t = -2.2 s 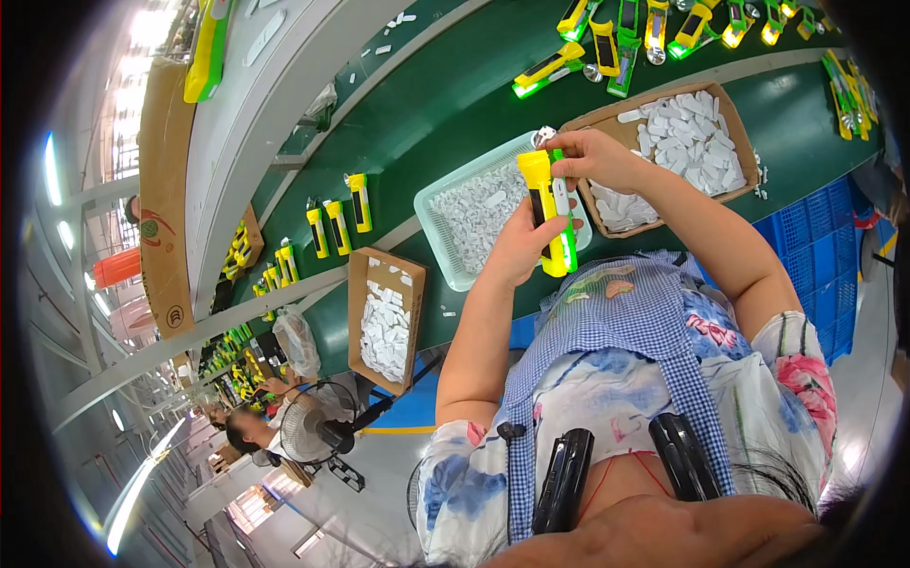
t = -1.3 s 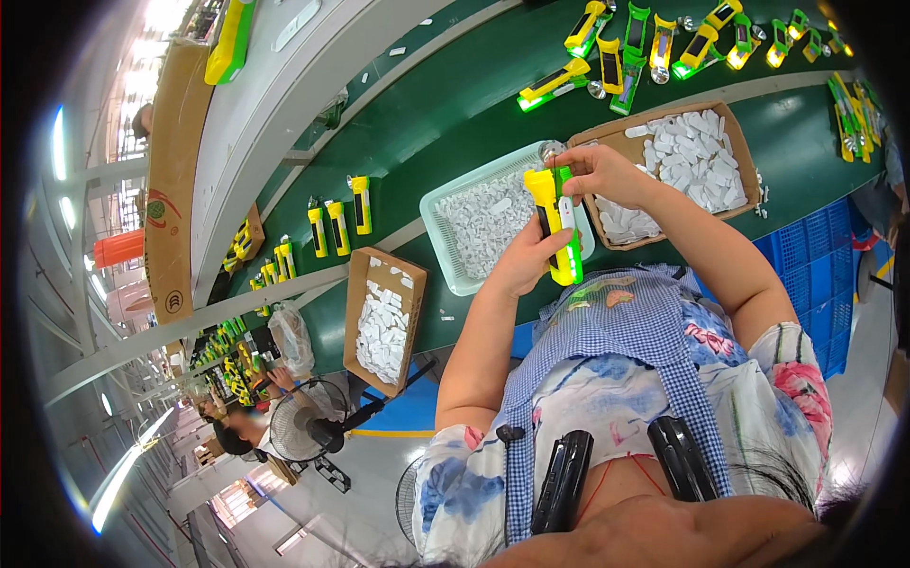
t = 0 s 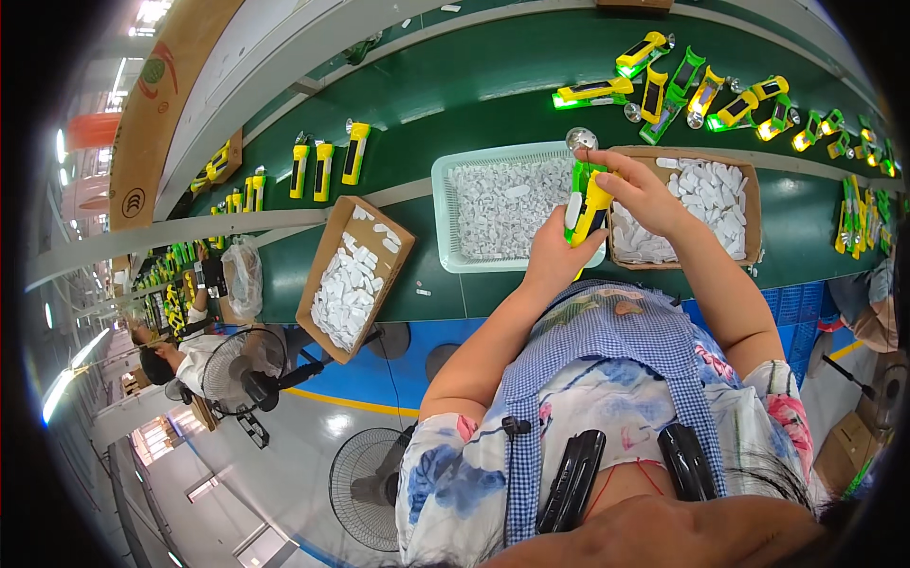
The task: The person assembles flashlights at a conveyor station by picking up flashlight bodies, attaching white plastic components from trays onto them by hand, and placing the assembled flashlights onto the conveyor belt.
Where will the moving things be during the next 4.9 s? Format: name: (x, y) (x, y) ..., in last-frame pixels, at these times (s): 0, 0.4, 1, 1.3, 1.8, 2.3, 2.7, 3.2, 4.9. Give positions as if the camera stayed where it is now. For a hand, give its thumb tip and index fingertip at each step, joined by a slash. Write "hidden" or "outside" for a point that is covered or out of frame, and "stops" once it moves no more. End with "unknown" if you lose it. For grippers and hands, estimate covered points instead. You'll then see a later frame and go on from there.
yellow-green flashlight: (589, 210) (593, 215) (566, 191) (569, 197) (573, 192) (572, 190) (568, 187) (567, 187) (557, 231)
left hand: (604, 239)/(579, 210) (608, 236)/(584, 215) (536, 191)/(569, 181) (535, 187)/(569, 175) (578, 200)/(567, 175) (576, 203)/(563, 173) (532, 186)/(564, 161) (535, 183)/(562, 163) (542, 205)/(568, 204)
right hand: (600, 178)/(579, 159) (591, 177)/(576, 161) (582, 238)/(585, 190) (597, 220)/(584, 193) (599, 218)/(591, 177) (596, 224)/(591, 181) (582, 226)/(590, 188) (584, 223)/(590, 184) (585, 206)/(569, 203)

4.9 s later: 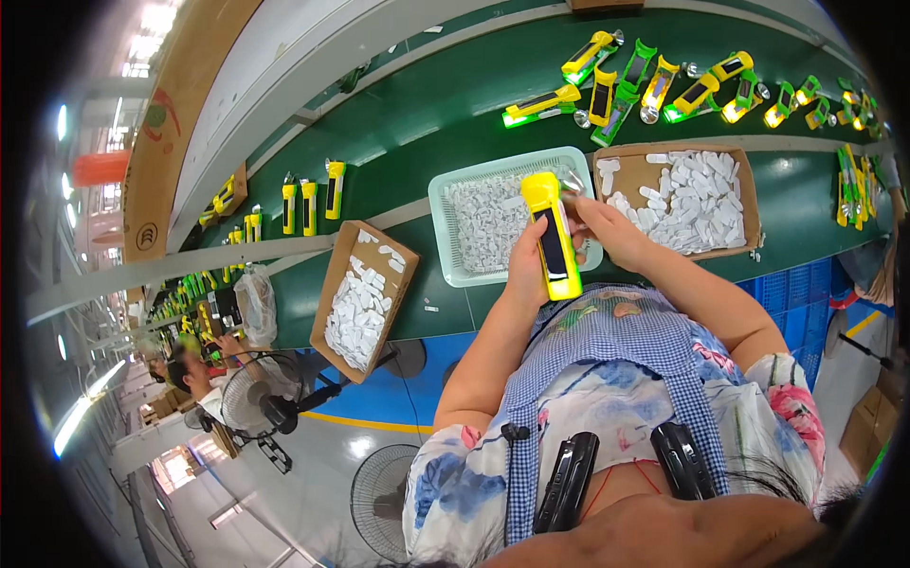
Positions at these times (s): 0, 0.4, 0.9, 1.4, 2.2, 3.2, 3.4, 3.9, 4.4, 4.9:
yellow-green flashlight: (552, 237) (568, 273) (572, 274) (549, 236) (512, 251) (487, 249) (472, 247) (460, 239) (386, 136) (369, 170)
yellow-green flashlight: (542, 105) (542, 105) (542, 105) (542, 105) (542, 105) (542, 105) (542, 105) (542, 105) (542, 105) (492, 102)
left hand: (535, 213)/(559, 210) (553, 228)/(552, 208) (548, 232)/(555, 213) (524, 211)/(508, 195) (481, 230)/(517, 229) (500, 243)/(500, 226) (489, 241)/(488, 227) (478, 225)/(481, 218) (402, 150)/(385, 134) (486, 135)/(480, 96)
right hand: (576, 209)/(561, 209) (556, 204)/(561, 220) (557, 202)/(560, 222) (564, 290)/(580, 272) (561, 192)/(558, 189) (506, 235)/(507, 229) (495, 228)/(495, 206) (478, 216)/(479, 197) (584, 170)/(594, 144) (653, 215)/(659, 207)

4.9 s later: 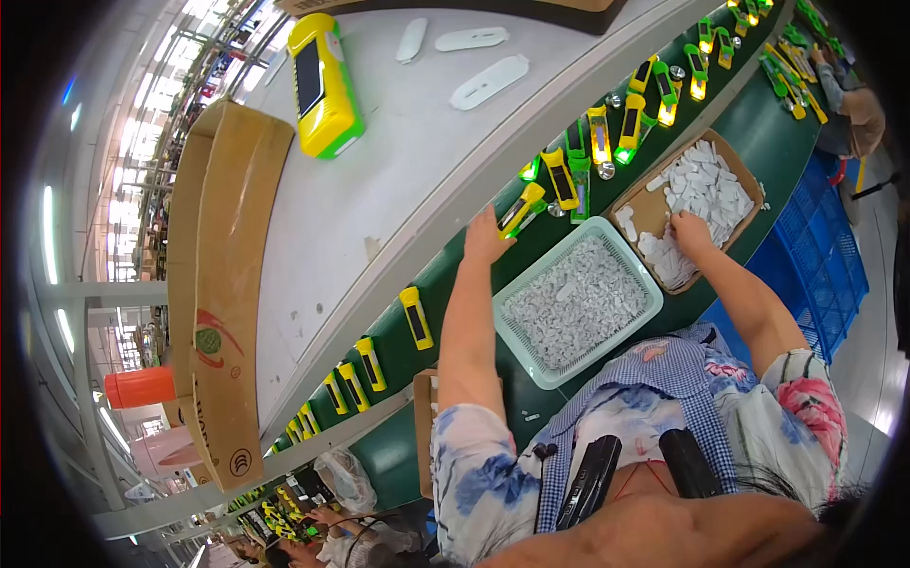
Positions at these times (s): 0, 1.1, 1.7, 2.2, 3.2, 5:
yellow-green flashlight: (520, 212) (546, 293) (616, 240) (657, 184) (771, 100) hidden
left hand: (506, 242)/(483, 208) (515, 298)/(584, 265) (596, 220)/(678, 206) (683, 170)/(718, 171) (803, 88)/(808, 94) (508, 237)/(486, 239)
right hand: (675, 234)/(676, 224) (661, 235)/(659, 230) (693, 214)/(686, 215) (758, 208)/(738, 211) (811, 128)/(799, 130) (779, 153)/(775, 155)

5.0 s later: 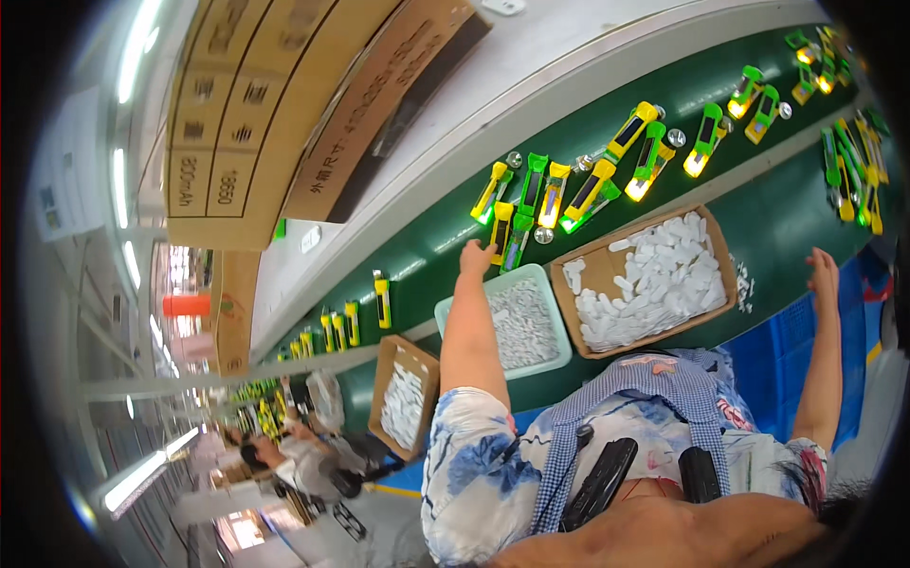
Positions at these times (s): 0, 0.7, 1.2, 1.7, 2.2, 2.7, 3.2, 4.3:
yellow-green flashlight: (492, 192) (502, 201) (498, 273) (571, 326) (572, 321) (559, 308) (569, 332) (545, 310)
white oval plastic cover: hidden (666, 334) (633, 293) (594, 298) (596, 302) (574, 292) hidden hidden
left hand: (493, 246)/(478, 242) (513, 206)/(499, 195) (502, 267)/(519, 255) (612, 329)/(594, 299) (620, 327)/(602, 292) (581, 299)/(588, 281) (583, 304)/(613, 315) (555, 296)/(583, 281)
right hand: (814, 252)/(811, 251) (667, 326)/(667, 315) (638, 284)/(631, 288) (600, 294)/(605, 304) (592, 288)/(606, 303) (598, 329)/(611, 287) (610, 331)/(610, 300) (588, 324)/(598, 297)

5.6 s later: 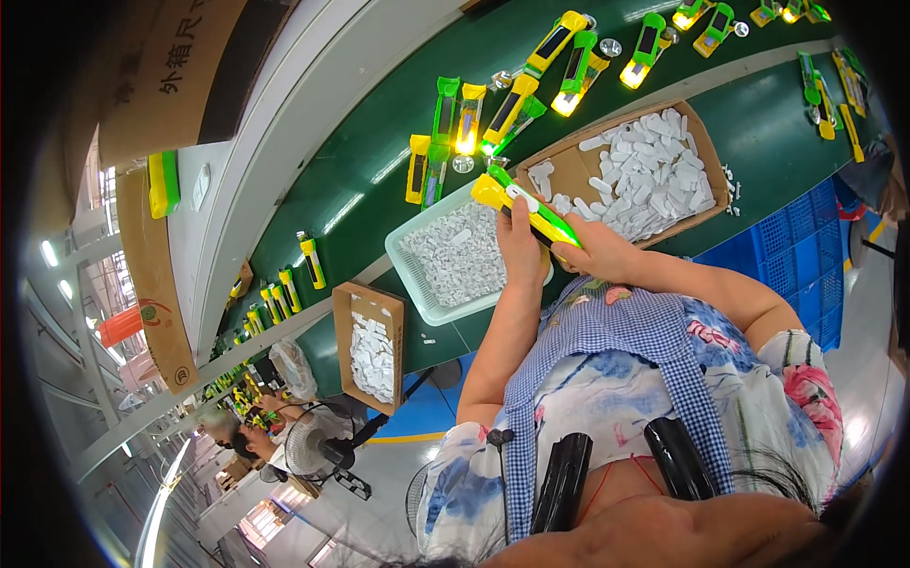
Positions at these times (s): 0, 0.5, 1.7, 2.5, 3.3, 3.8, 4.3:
yellow-green flashlight: (526, 213) (545, 220) (547, 229) (528, 245) (465, 303) (453, 283) (483, 273)
white oval plastic cover: (522, 197) (547, 202) (550, 213) (526, 233) (466, 296) hidden hidden
left hand: (512, 201)/(519, 185) (541, 207)/(545, 190) (537, 206)/(540, 205) (490, 215)/(530, 217) (422, 289)/(465, 270) (421, 272)/(456, 256) (490, 268)/(479, 241)
right hand: (555, 249)/(564, 235) (565, 228)/(565, 224) (591, 243)/(589, 237) (602, 184)/(602, 174) (511, 227)/(513, 224) (495, 225)/(493, 220) (506, 252)/(504, 252)

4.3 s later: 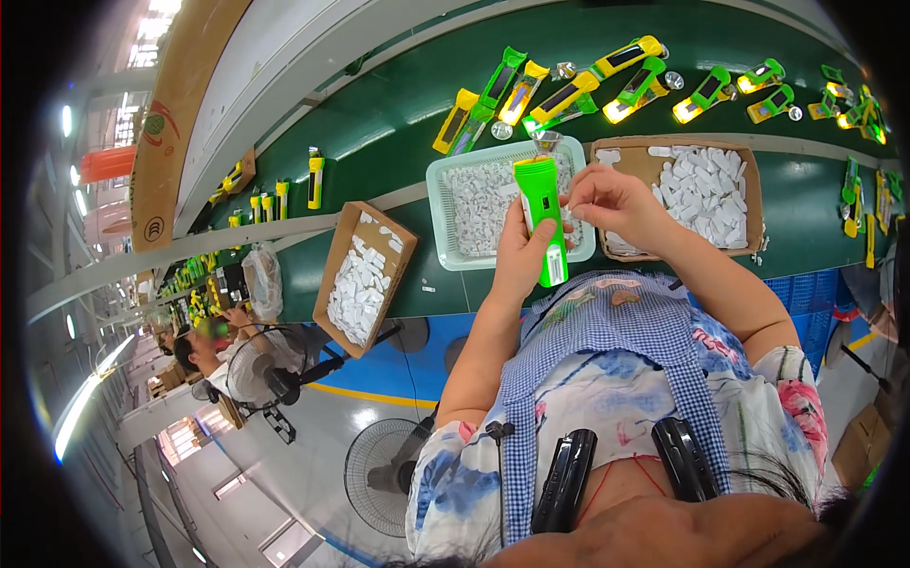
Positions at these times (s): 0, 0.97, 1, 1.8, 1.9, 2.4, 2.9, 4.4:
yellow-green flashlight: (543, 222) (586, 263) (583, 264) (366, 145) (362, 133) (361, 155) stops
yellow-green flashlight: (461, 125) (461, 125) (461, 125) (461, 125) (461, 125) (448, 129) (444, 134) (537, 226)
white oval plastic cover: hidden hidden hidden hidden hidden hidden (613, 157) (548, 172)
left hand: (550, 219)/(542, 192) (584, 251)/(571, 235) (580, 247)/(572, 234) (382, 156)/(360, 141) (375, 150)/(352, 133) (444, 146)/(427, 131) (447, 155)/(435, 148) (520, 232)/(520, 195)
right hand: (577, 207)/(574, 207) (597, 237)/(586, 204) (595, 237)/(583, 206) (546, 182)/(552, 160) (579, 192)/(584, 181) (620, 176)/(630, 167) (612, 166)/(624, 159) (557, 176)/(558, 175)

